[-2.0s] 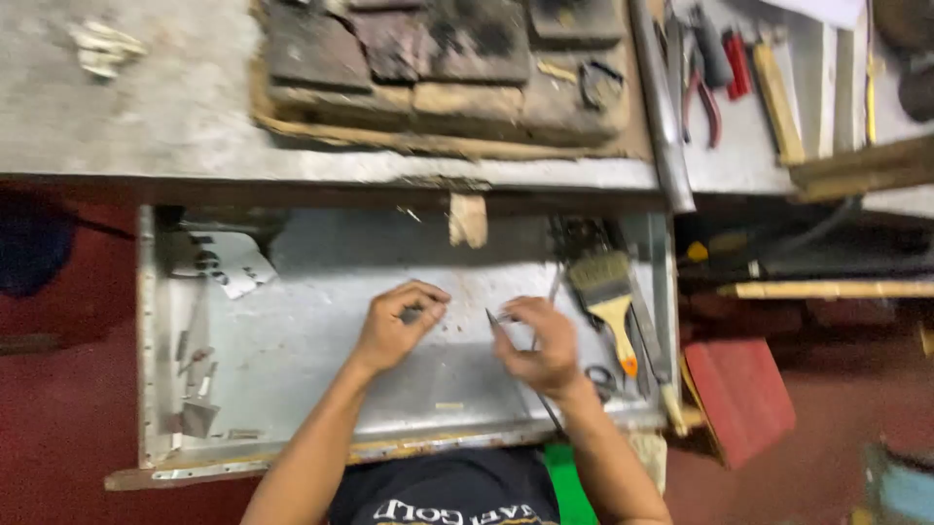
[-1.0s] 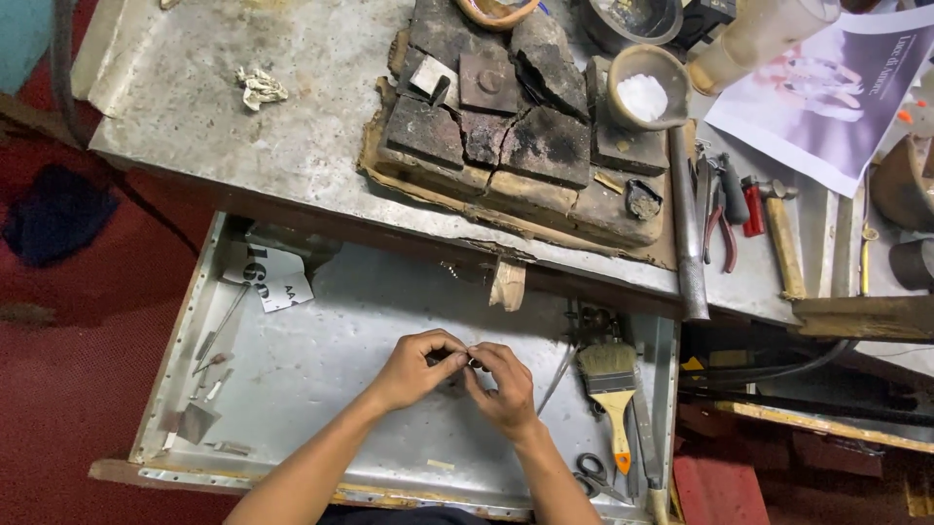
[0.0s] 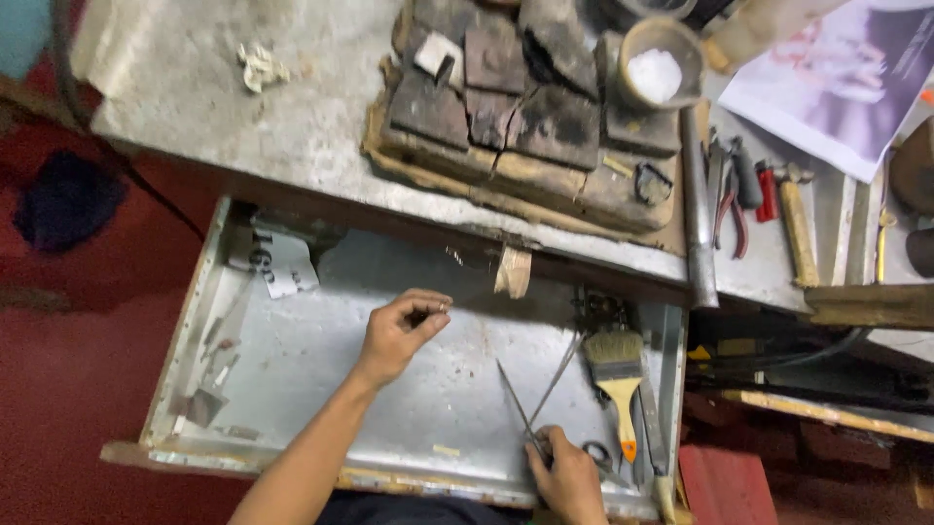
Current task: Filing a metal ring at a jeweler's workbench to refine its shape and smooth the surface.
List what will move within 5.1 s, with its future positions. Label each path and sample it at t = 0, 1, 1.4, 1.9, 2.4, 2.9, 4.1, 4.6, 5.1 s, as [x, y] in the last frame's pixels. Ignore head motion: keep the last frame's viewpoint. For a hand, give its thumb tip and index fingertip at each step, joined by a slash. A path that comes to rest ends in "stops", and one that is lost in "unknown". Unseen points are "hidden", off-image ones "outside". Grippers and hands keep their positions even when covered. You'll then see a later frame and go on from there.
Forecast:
small metal ring: [448, 308] [497, 380] [501, 400] [500, 403] [499, 405] [499, 402] [492, 399] stops
tapered steel hand file: [527, 424] [545, 389] [572, 399] [568, 393] [563, 388] [564, 392] [556, 435] [579, 426] [570, 412]
left hand: [445, 318]/[445, 314] [482, 376]/[491, 380] [498, 398]/[503, 393] [497, 403]/[503, 397] [499, 405]/[500, 402] [493, 403]/[497, 395] [486, 396]/[490, 386] [490, 403]/[495, 391] [488, 403]/[474, 373]
right hand: [529, 450]/[542, 443] [499, 394]/[510, 377] [503, 396]/[502, 393] stops

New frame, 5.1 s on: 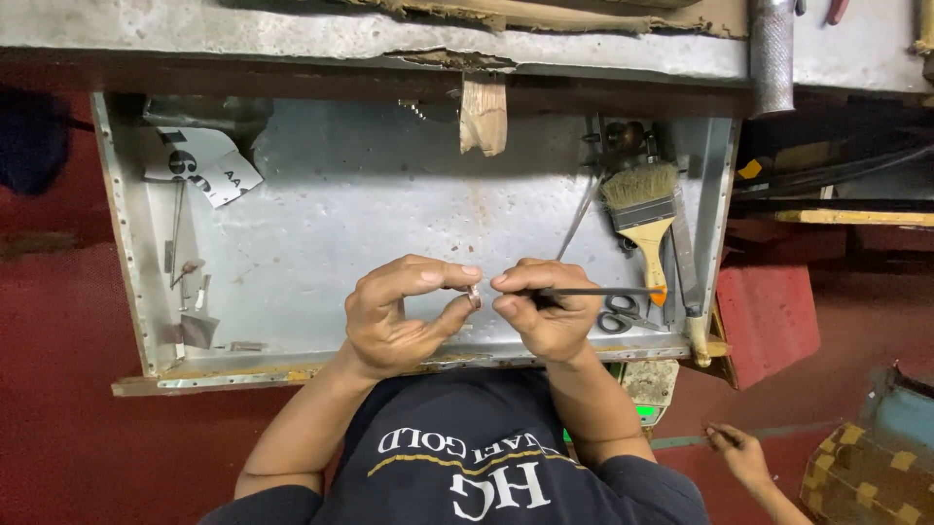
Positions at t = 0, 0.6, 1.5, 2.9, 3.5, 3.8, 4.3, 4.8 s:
small metal ring: [473, 293] [485, 297] [486, 288] [470, 170] stops
tapered steel hand file: [581, 292] [580, 311] [569, 286] [503, 202] [504, 207] [506, 205] [488, 181] [472, 164]
left hand: [475, 300]/[446, 274] [473, 295]/[479, 290] [471, 296]/[478, 289] [462, 173]/[469, 174] stops
right hand: [494, 295]/[493, 285] [489, 296]/[491, 287] [489, 278]/[490, 277] [522, 239]/[513, 217] [527, 246]/[515, 225] [531, 244]/[518, 226] [527, 218]/[500, 201] [515, 203]/[488, 185]

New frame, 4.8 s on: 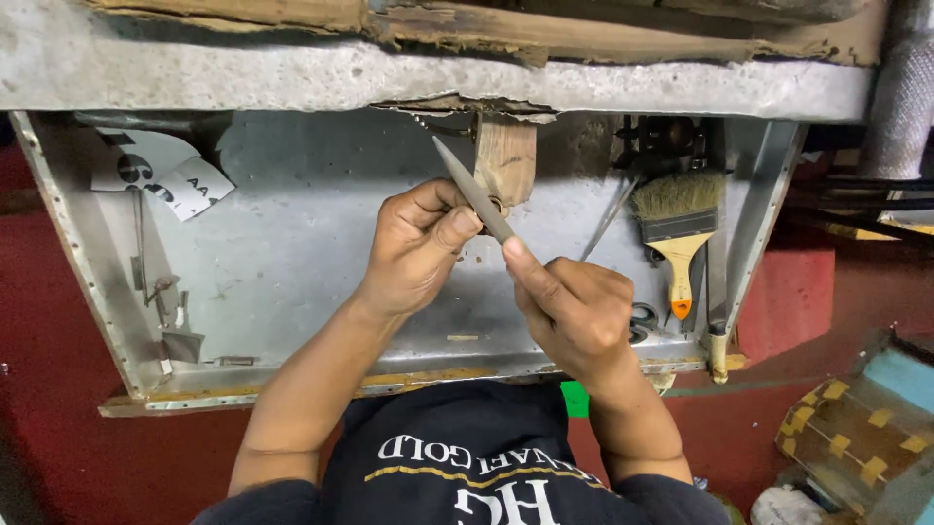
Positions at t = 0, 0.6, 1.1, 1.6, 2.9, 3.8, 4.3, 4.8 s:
small metal ring: [489, 213] [492, 211] [509, 211] stops
tapered steel hand file: [486, 211] [531, 248] [549, 247] [536, 235] [518, 209] [512, 202] [532, 238] [541, 242]
left hand: [473, 214]/[478, 217] [483, 213]/[485, 219] [499, 216]/[502, 222] stops
right hand: [535, 259]/[505, 243] [570, 289]/[545, 276] [579, 288]/[564, 277] [568, 265]/[548, 260] [557, 247]/[532, 235] [544, 251]/[527, 236] [555, 273]/[544, 264] [569, 279]/[554, 272]

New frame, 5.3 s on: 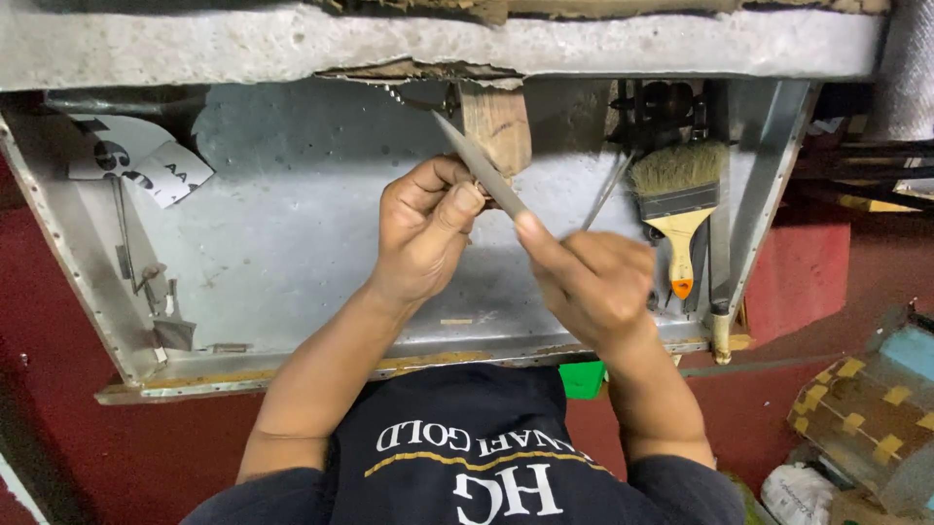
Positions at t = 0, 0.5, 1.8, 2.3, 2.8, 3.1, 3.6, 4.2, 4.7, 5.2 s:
tapered steel hand file: [495, 184] [468, 164] [517, 220] [528, 225] [506, 203] [529, 219] [518, 210] [485, 172] [518, 209] [508, 210]
right hand: [551, 227]/[513, 217] [529, 209]/[496, 200] [543, 261]/[529, 249] [561, 263]/[540, 251] [540, 243]/[519, 231] [556, 263]/[543, 253] [543, 249]/[529, 238] [513, 227]/[505, 214] [541, 250]/[532, 242] [535, 257]/[526, 243]

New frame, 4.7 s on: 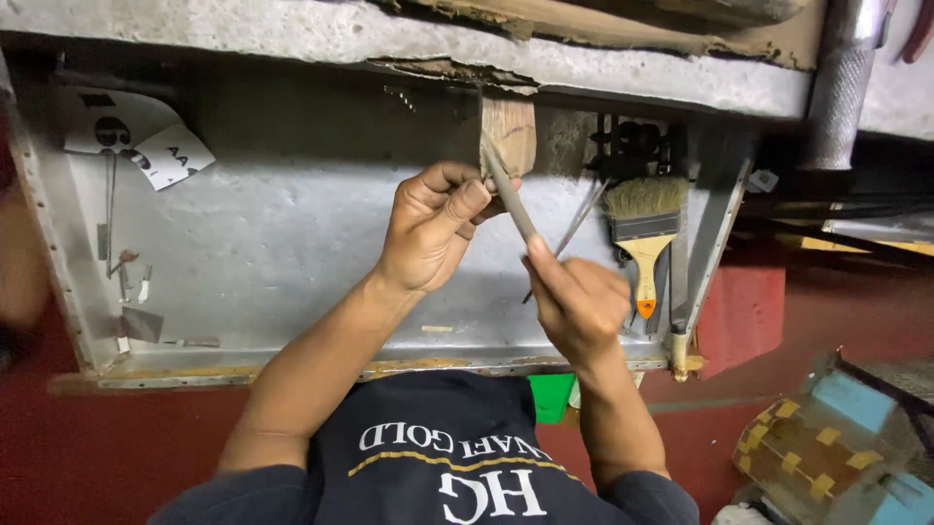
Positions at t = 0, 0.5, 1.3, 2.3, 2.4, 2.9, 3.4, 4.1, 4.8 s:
tapered steel hand file: [517, 211] [510, 210] [491, 177] [526, 222] [512, 205] [489, 173] [493, 185] [524, 221] [504, 195]
right hand: [534, 251]/[529, 241] [531, 255]/[526, 239] [521, 225]/[512, 212] [554, 266]/[543, 252] [538, 240]/[526, 229] [520, 221]/[512, 206] [536, 230]/[516, 215] [550, 261]/[536, 248] [539, 235]/[520, 221]

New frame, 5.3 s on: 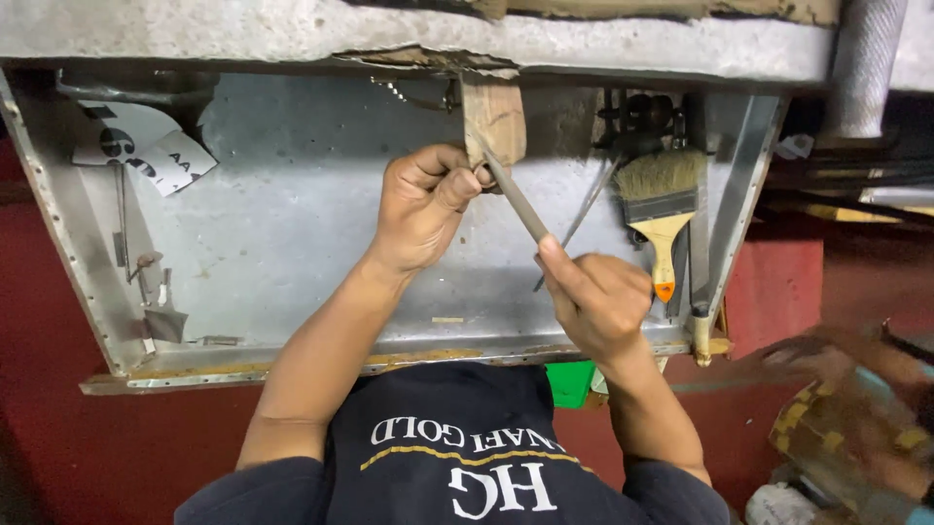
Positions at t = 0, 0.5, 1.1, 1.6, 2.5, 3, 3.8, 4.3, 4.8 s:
tapered steel hand file: [525, 213] [516, 203] [504, 201] [503, 190] [529, 215] [517, 206] [526, 210] [495, 177] [468, 157]
right hand: [555, 250]/[538, 237] [542, 241]/[526, 230] [535, 245]/[520, 230] [534, 234]/[517, 221] [560, 254]/[546, 243] [542, 241]/[530, 231] [559, 246]/[542, 235] [537, 222]/[514, 208] [520, 206]/[496, 192]

